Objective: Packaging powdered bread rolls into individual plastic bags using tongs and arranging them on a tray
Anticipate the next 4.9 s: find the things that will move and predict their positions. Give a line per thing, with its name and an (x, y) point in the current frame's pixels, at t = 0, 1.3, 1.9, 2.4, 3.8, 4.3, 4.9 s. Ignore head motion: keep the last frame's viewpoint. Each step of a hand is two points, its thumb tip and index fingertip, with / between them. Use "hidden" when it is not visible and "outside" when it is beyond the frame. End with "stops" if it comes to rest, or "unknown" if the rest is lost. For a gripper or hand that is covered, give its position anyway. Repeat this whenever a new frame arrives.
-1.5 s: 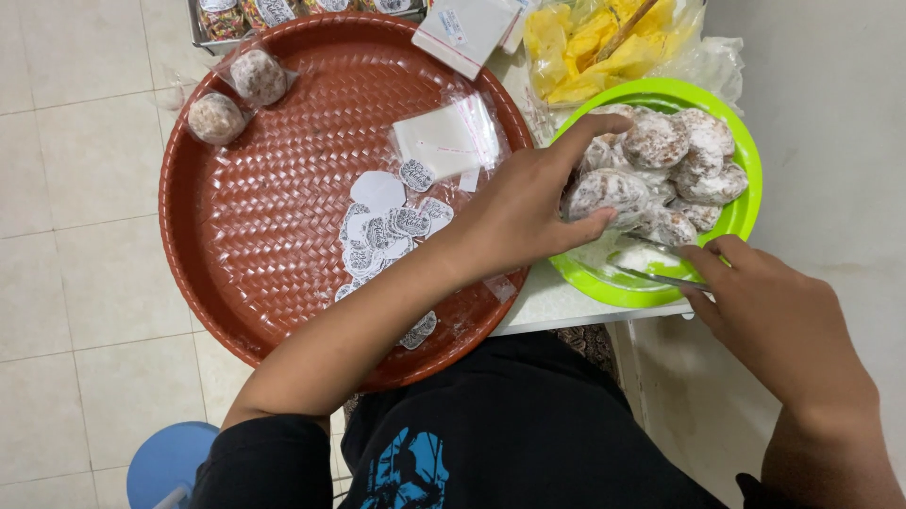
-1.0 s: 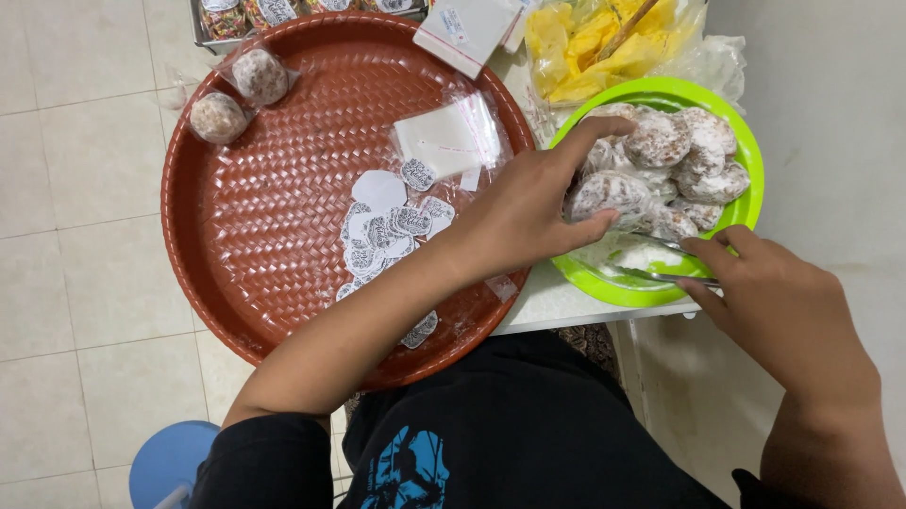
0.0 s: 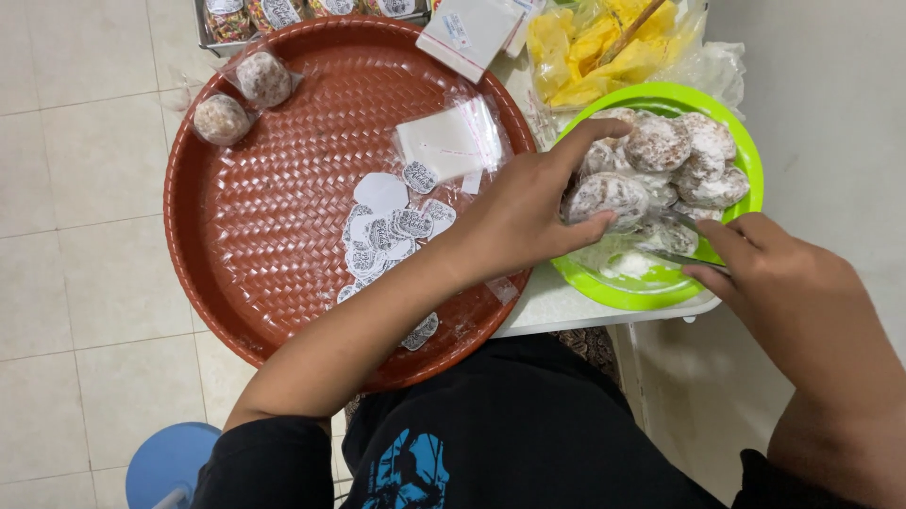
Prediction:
metal tongs: (694, 243) (698, 260) (670, 239) (667, 239) (696, 260) stops
powdered roll in clear bag: (607, 201) (614, 201) (601, 181) (602, 181) (619, 168) (638, 162) (473, 164)
left hand: (612, 218)/(625, 133) (619, 223)/(636, 137) (610, 194)/(602, 121) (614, 194)/(603, 121) (614, 198)/(612, 124) (634, 205)/(645, 204) (431, 197)/(378, 130)
right hand: (691, 274)/(710, 229) (667, 204)/(670, 186) (715, 241)/(639, 221) (717, 223)/(633, 220) (693, 245)/(689, 252) (646, 214)/(636, 171) (498, 185)/(489, 155)

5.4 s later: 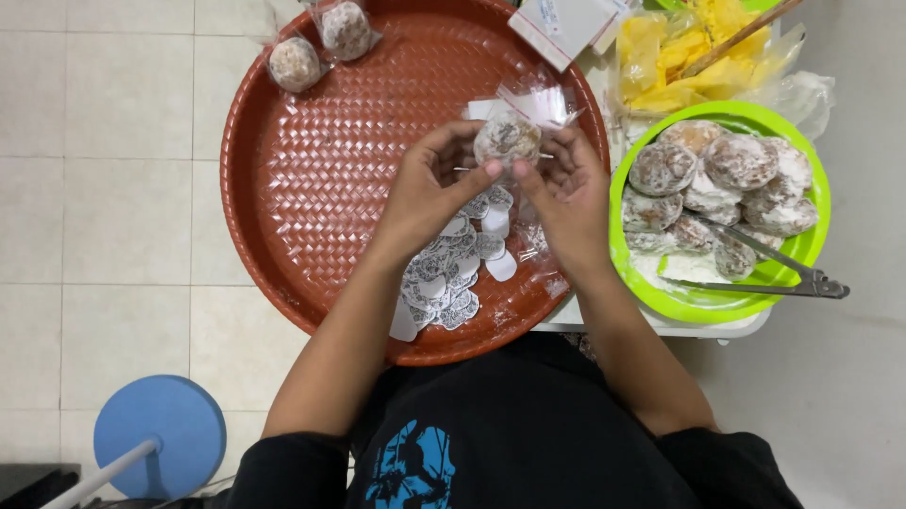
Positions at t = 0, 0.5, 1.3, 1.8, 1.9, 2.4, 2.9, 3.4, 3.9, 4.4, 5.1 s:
powdered roll in clear bag: (507, 143) (472, 130) (267, 100) (270, 108) stops
left hand: (504, 170)/(493, 124) (481, 150)/(465, 120) (273, 115)/(245, 111) (422, 170)/(401, 135) (500, 230)/(509, 208) (533, 285)/(549, 272) (549, 272)/(548, 268) (529, 277)/(533, 274) (526, 293)/(534, 280) (515, 273)/(530, 266) (435, 206)/(433, 189)
right hand: (519, 164)/(538, 128) (588, 179)/(618, 118) (671, 226)/(702, 204) (734, 217)/(778, 194) (734, 215)/(777, 193) outside/(905, 266) outside/(901, 278) (620, 290)/(607, 263) (584, 259)/(580, 244) (771, 272)/(809, 235) (729, 296)/(751, 245)

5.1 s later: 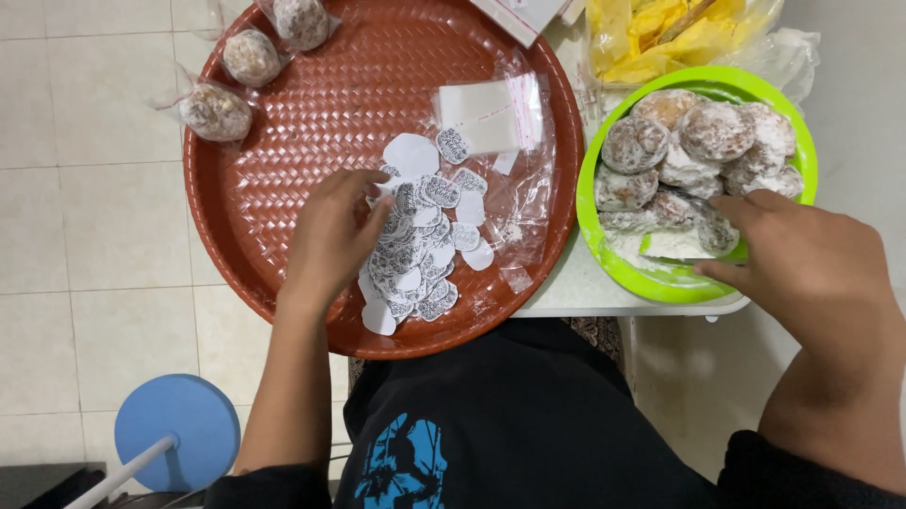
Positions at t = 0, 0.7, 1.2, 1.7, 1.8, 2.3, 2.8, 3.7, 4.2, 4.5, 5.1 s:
stack of clear plastic bags: (490, 116) (503, 118) (504, 117) (505, 87) (506, 82) (483, 179) (498, 140) (501, 114) (507, 125) (479, 131) (433, 160)
pile of white stickers: (418, 243) (418, 243) (418, 243) (418, 243) (418, 243) (418, 243) (418, 243) (419, 245) (424, 257) (424, 265) (424, 265)
left hand: (392, 199)/(390, 182) (474, 126)/(465, 50) (470, 109)/(467, 98) (465, 86)/(466, 82) (458, 73)/(461, 79) (461, 171)/(452, 163) (424, 215)/(409, 220) (399, 174)/(410, 128) (406, 240)/(414, 231) (367, 191)/(376, 148) (428, 156)/(442, 138)
right hand: (704, 269)/(725, 214) (720, 267)/(754, 193) (740, 259)/(778, 189) (745, 236)/(787, 173) (754, 221)/(802, 165) (526, 192)/(599, 90) (556, 129)/(538, 122) (557, 119)/(601, 76) (567, 128)/(600, 94) (530, 127)/(580, 81) (489, 147)/(491, 99)

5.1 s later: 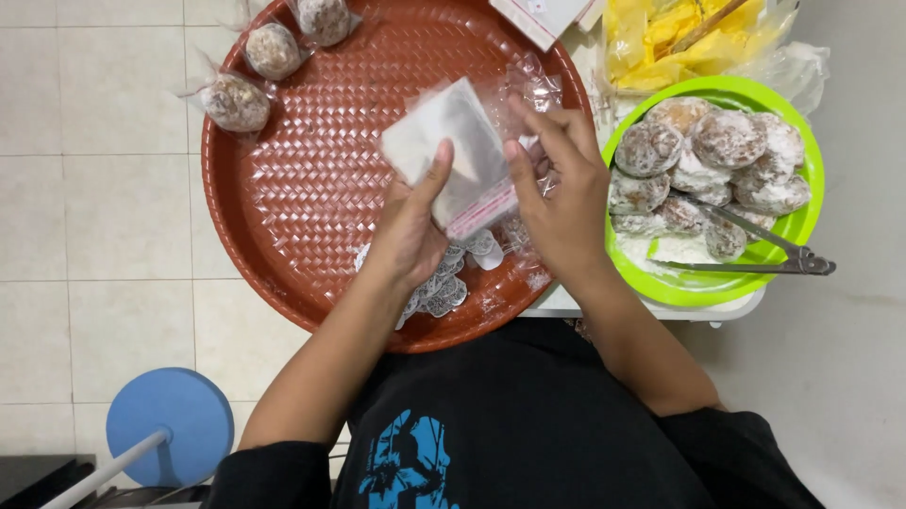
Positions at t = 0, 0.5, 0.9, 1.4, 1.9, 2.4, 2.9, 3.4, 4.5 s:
stack of clear plastic bags: (453, 156) (445, 166) (457, 168) (481, 182) (454, 194) (474, 125) (522, 133) stops
left hand: (450, 151)/(461, 135) (451, 148)/(448, 153) (475, 149)/(469, 148) (463, 178)/(468, 159) (439, 188)/(440, 162) (459, 127)/(463, 120) (514, 143)/(501, 131) (444, 143)/(471, 90) (483, 109)/(485, 104)
right hand: (510, 143)/(515, 96) (507, 151)/(509, 146) (489, 180)/(482, 155) (510, 180)/(517, 116) (550, 141)/(595, 76) (671, 178)/(750, 134) (840, 213)/(897, 179) (757, 194)/(735, 193) (625, 169)/(639, 139)

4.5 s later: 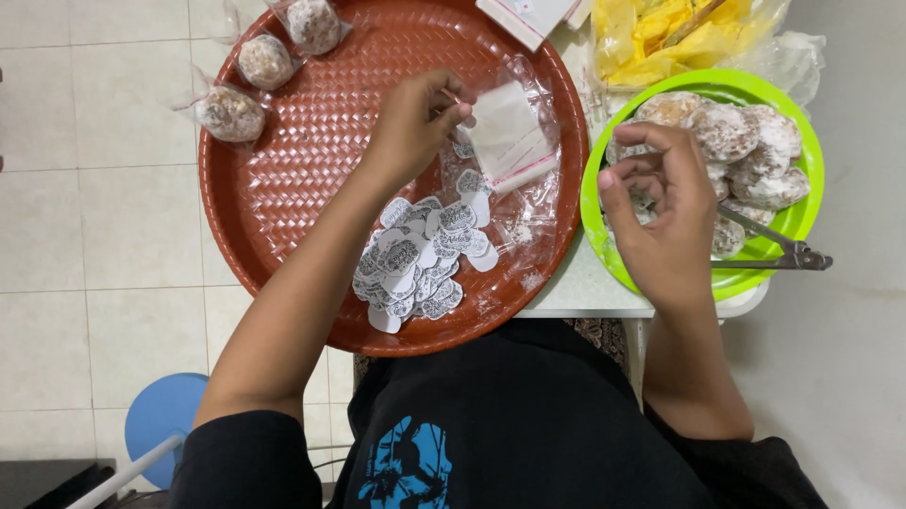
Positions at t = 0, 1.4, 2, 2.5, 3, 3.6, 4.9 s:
single clear plastic bag: (488, 124) (487, 160) (449, 149) (517, 184) (526, 153) (516, 166) (488, 173)
left hand: (469, 111)/(471, 107) (439, 142)/(422, 102) (403, 158)/(381, 115) (471, 189)/(457, 154) (496, 179)/(482, 140) (496, 178)/(486, 143) (451, 172)/(486, 144)
right hand: (606, 167)/(619, 137) (523, 171)/(592, 95) (799, 229)/outside unknown

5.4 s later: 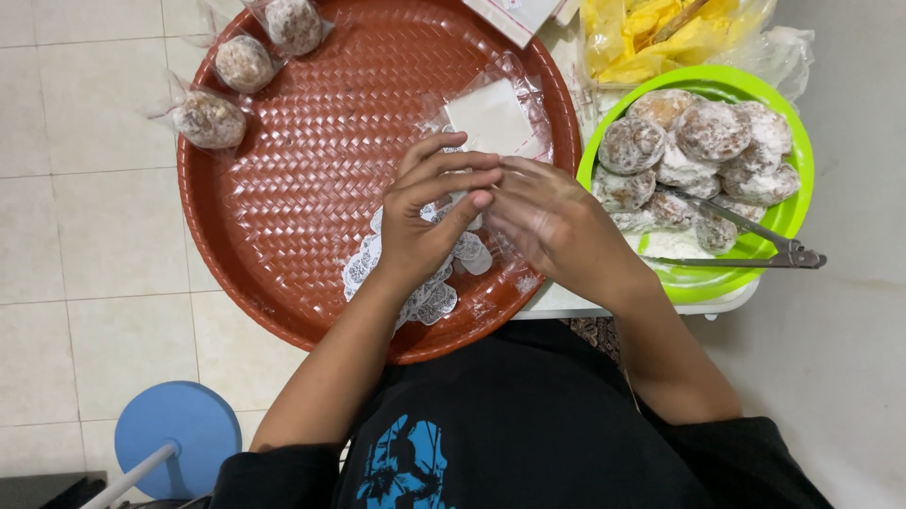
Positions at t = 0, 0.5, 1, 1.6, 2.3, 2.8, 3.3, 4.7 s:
metal tongs: (753, 243) (753, 243) (704, 239) (712, 229) (768, 230) (753, 242) (755, 223) (741, 233)
single clear plastic bag: (491, 195) (473, 169) stops
powdered bread roll: (672, 211) (672, 211) (672, 211) (671, 209) (694, 215) (662, 241) (657, 240) (654, 241)
left hand: (491, 193)/(497, 172) (440, 154)/(447, 153) stops
right hand: (494, 214)/(474, 194) (706, 246)/(739, 187) (707, 263)/(731, 221) (720, 257)/(733, 217) (774, 261)/(777, 201) (752, 269)/(752, 214) (765, 246)/(765, 204) (742, 264)/(748, 214)

